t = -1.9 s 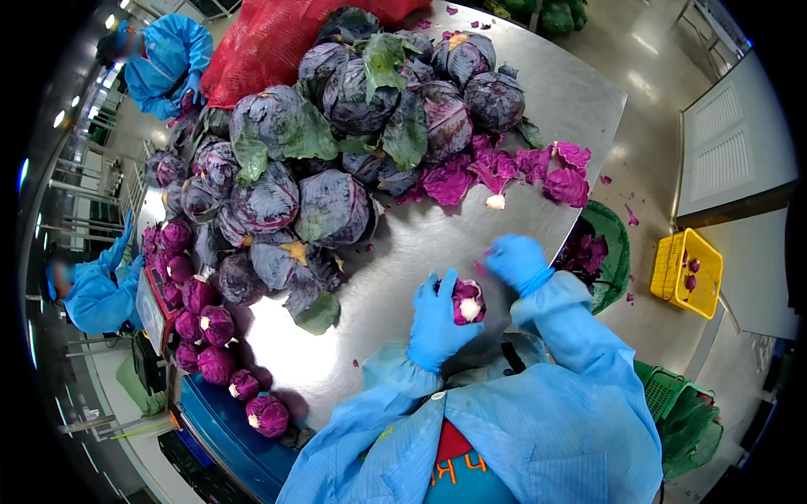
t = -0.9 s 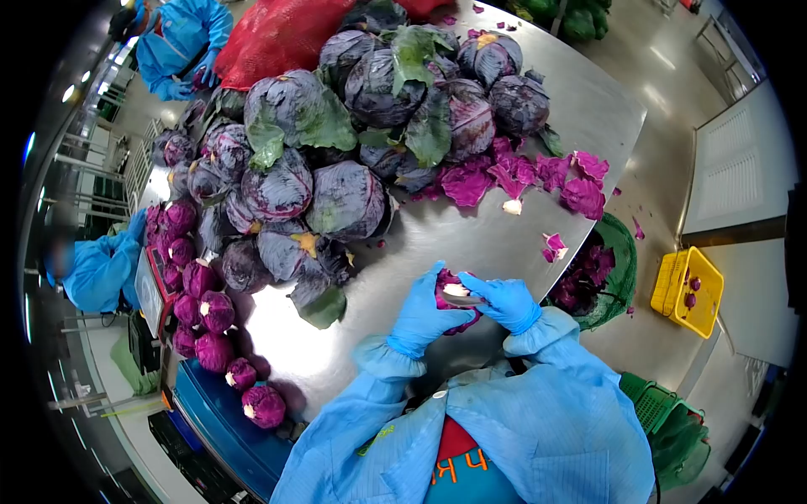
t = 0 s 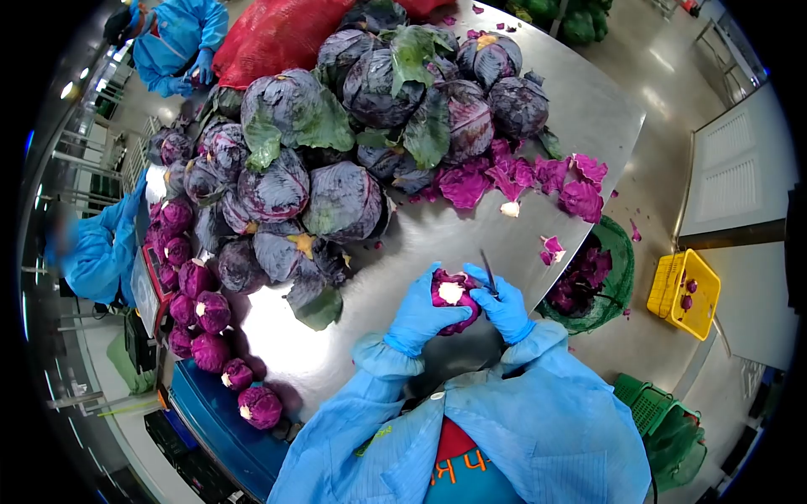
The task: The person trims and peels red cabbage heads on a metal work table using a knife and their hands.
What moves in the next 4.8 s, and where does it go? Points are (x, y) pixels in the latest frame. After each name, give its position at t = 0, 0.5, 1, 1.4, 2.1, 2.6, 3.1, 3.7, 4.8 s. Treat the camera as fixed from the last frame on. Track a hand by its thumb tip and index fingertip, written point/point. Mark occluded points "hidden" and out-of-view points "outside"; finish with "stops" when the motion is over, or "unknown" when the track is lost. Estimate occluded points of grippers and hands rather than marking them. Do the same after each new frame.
trimmed bright purple cabbage: (453, 301) (445, 309) (463, 314) (459, 316) (436, 310) (443, 311) (439, 316) (423, 311) (424, 313)
curved knife with wooden handle: (490, 280) (484, 285) (477, 290) (479, 300) (485, 298) hidden hidden (455, 286) (569, 282)
left hand: (469, 312)/(439, 268) (454, 329)/(428, 277) (474, 340)/(459, 286) (472, 344)/(459, 288) (446, 323)/(421, 278) (454, 332)/(436, 277) (445, 342)/(436, 280) (417, 320)/(409, 305) (433, 354)/(402, 272)
right hand: (474, 292)/(472, 273) (524, 263)/(537, 238) (474, 306)/(471, 297) (481, 299)/(474, 294) (462, 317)/(462, 301) (526, 238)/(550, 196) (490, 260)/(502, 245) (447, 302)/(453, 299) (567, 255)/(568, 235)

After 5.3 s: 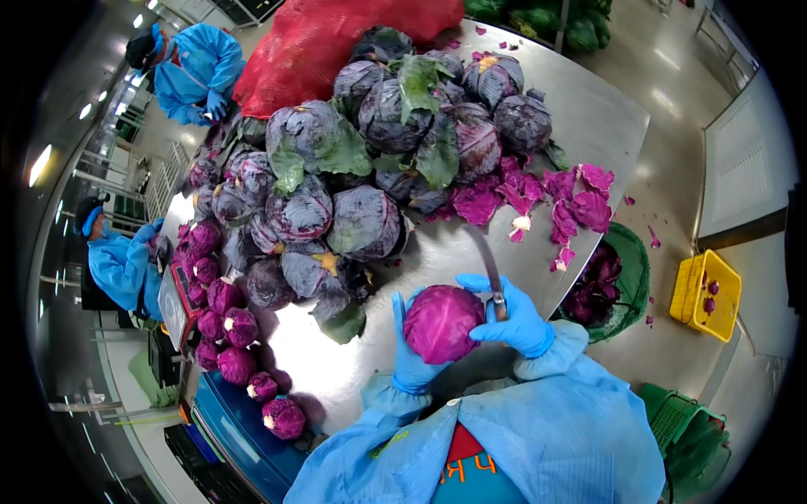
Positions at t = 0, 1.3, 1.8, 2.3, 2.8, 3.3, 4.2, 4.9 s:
trimmed bright purple cabbage: (444, 324) (390, 311) (419, 309) (428, 322) (415, 335) (428, 339) (438, 334) (469, 315)
curved knife with wooden handle: (494, 285) (505, 271) (473, 291) (418, 323) (418, 323) (418, 323) (418, 323) (492, 277)
left hand: (468, 352)/(402, 295) (374, 326)/(396, 285) (439, 341)/(385, 284) (449, 356)/(388, 301) (438, 365)/(374, 312) (451, 362)/(393, 314) (459, 360)/(409, 309) (484, 333)/(440, 291)
right hand: (472, 334)/(468, 280) (502, 270)/(505, 244) (454, 281)/(430, 257) (455, 297)/(425, 291) (442, 303)/(411, 310) (439, 317)/(433, 302) (499, 292)/(505, 269) (509, 307)/(506, 302)

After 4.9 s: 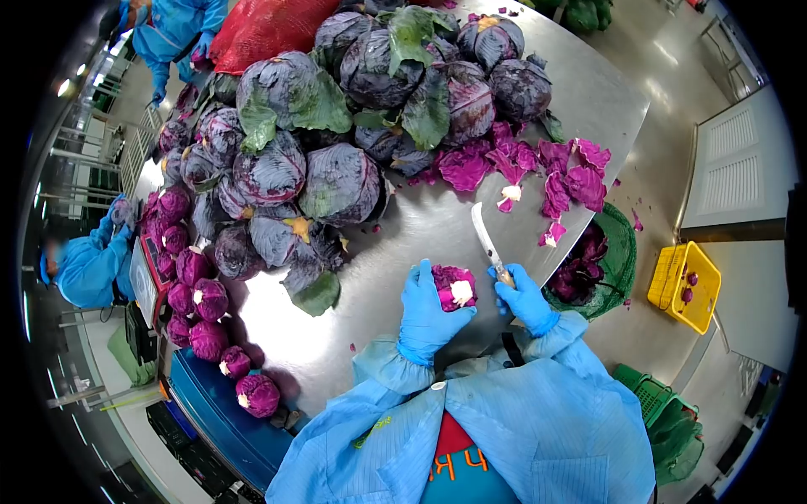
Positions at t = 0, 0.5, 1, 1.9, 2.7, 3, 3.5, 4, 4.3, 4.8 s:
trimmed bright purple cabbage: (454, 290) (453, 287) (450, 297) (444, 292) (448, 288) (450, 289) (461, 297) (463, 304) (442, 305) (428, 302)
curved knife with wooden handle: (494, 256) (490, 313) (479, 324) (464, 290) (457, 270) (459, 249) (468, 270) (472, 289) (458, 292) (433, 297)
left hand: (469, 309)/(423, 262) (468, 306)/(441, 275) (466, 313)/(453, 289) (461, 316)/(418, 266) (467, 305)/(443, 270) (466, 311)/(424, 259) (483, 318)/(447, 266) (477, 307)/(455, 275) (461, 319)/(433, 280) (444, 327)/(409, 276)
right hand: (496, 283)/(493, 277) (495, 272)/(487, 269) (476, 280)/(475, 277) (469, 306)/(478, 306) (461, 291)/(474, 293) (460, 285)/(464, 260) (476, 299)/(478, 284) (467, 300)/(471, 289) (533, 252)/(535, 237) (443, 326)/(438, 288)

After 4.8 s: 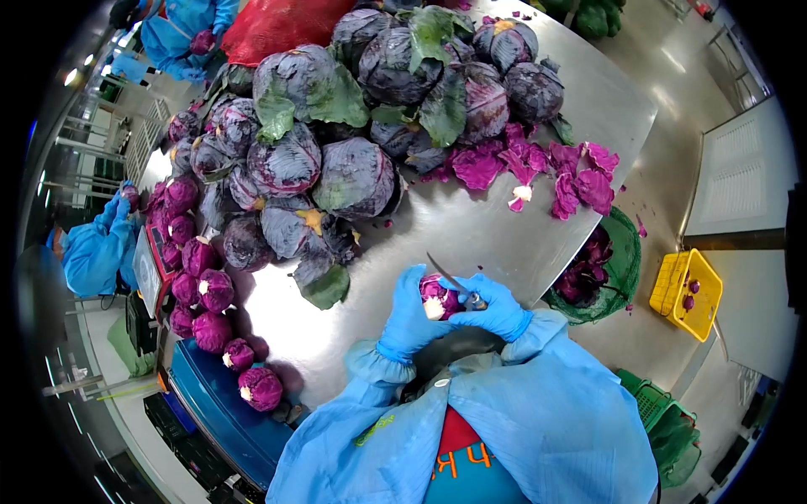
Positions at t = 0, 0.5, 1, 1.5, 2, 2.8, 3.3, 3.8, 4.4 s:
curved knife with wooden handle: (456, 285) (436, 297) (439, 292) (457, 265) (451, 280) (454, 267) (462, 271) (460, 261) (462, 277)
left hand: (454, 322)/(421, 271) (455, 304)/(437, 280) (454, 304)/(438, 269) (451, 304)/(446, 268) (455, 302)/(434, 261) (452, 308)/(430, 271) (448, 319)/(417, 271) (448, 318)/(418, 269) (441, 316)/(412, 271)
right hand: (454, 321)/(450, 283) (451, 297)/(434, 276) (451, 291)/(443, 272) (439, 288)/(431, 258) (450, 284)/(444, 262) (449, 291)/(453, 267) (452, 276)/(459, 262) (458, 276)/(463, 266) (444, 284)/(448, 272)

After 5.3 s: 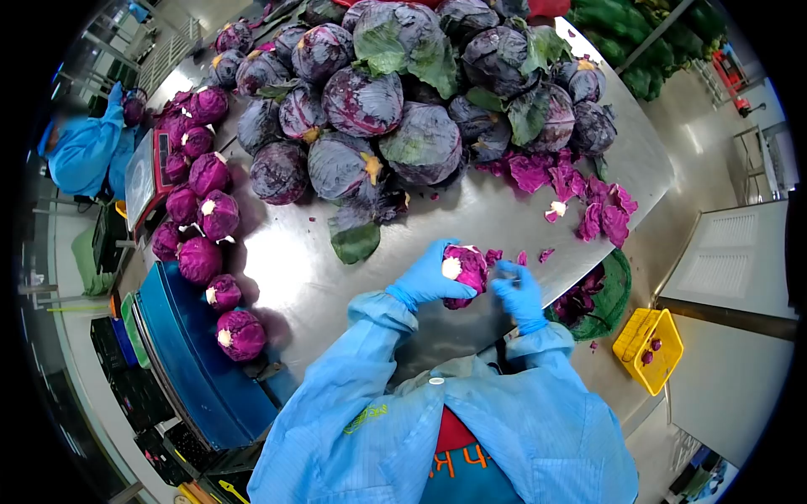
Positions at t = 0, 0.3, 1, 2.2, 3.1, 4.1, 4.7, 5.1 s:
trimmed bright purple cabbage: (463, 275) (466, 275) (470, 303) (423, 308) (414, 308) (423, 343) (406, 342) (411, 337)
curved knife with wooden handle: (503, 275) (504, 273) (494, 278) hidden (451, 278) (466, 288) (461, 296) (452, 290)
left hand: (473, 297)/(462, 243) (474, 295)/(461, 241) (480, 323)/(467, 276) (441, 321)/(428, 270) (405, 300)/(416, 292) (432, 340)/(438, 297) (396, 344)/(418, 292) (398, 345)/(420, 285)
right hand: (492, 280)/(503, 264) (486, 286)/(490, 276) (473, 294)/(476, 285) (429, 278)/(435, 274) (444, 285)/(436, 290) (450, 297)/(448, 284) (441, 310)/(434, 289) (418, 273)/(402, 253)

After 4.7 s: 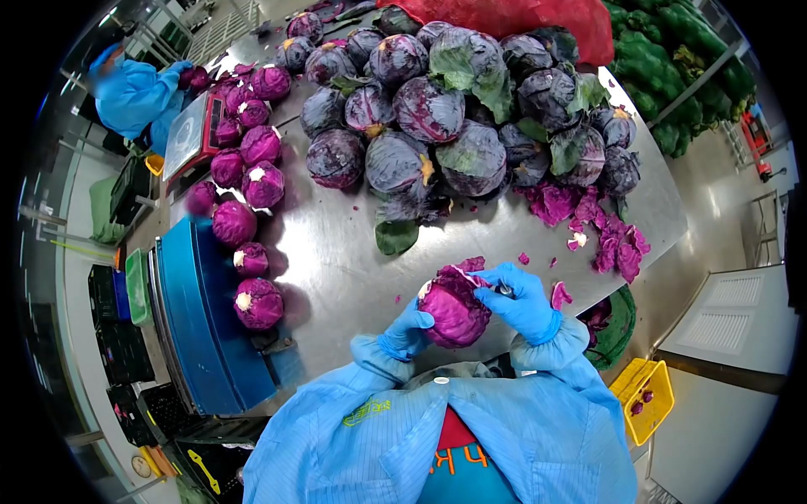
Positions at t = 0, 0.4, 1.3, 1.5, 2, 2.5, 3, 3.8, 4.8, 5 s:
trimmed bright purple cabbage: (454, 310) (460, 302) (456, 284) (457, 281) (461, 273) (469, 280) (273, 221) stops
curved knife with wooden handle: (497, 287) (487, 283) (469, 276) (475, 274) (480, 286) (496, 295) (510, 302) (531, 270) hidden hidden
dark untrimmed cabbage with orange stem: (398, 164) (398, 164) (398, 164) (398, 164) (398, 164) (398, 164) (398, 164) (401, 164) (401, 228) (400, 221)
purple-veined untrimmed cabbage: (429, 108) (429, 108) (429, 108) (429, 108) (429, 108) (429, 108) (429, 108) (429, 108) (394, 156) (392, 153)
left hand: (434, 319)/(456, 282) (439, 318)/(459, 275) (471, 306)/(433, 261) (474, 303)/(435, 259) (482, 296)/(442, 254) (481, 300)/(456, 260) (300, 225)/(260, 206) (381, 145)/(364, 121) (399, 202)/(381, 187) (403, 190)/(389, 185)
right hand: (477, 297)/(474, 278) (467, 257)/(458, 235) (464, 291)/(471, 271) (465, 298)/(463, 294) (484, 300)/(500, 300) (500, 232)/(503, 249) (508, 262)/(498, 278) (538, 238)/(541, 231) (407, 179)/(414, 138) (407, 172)/(423, 132)

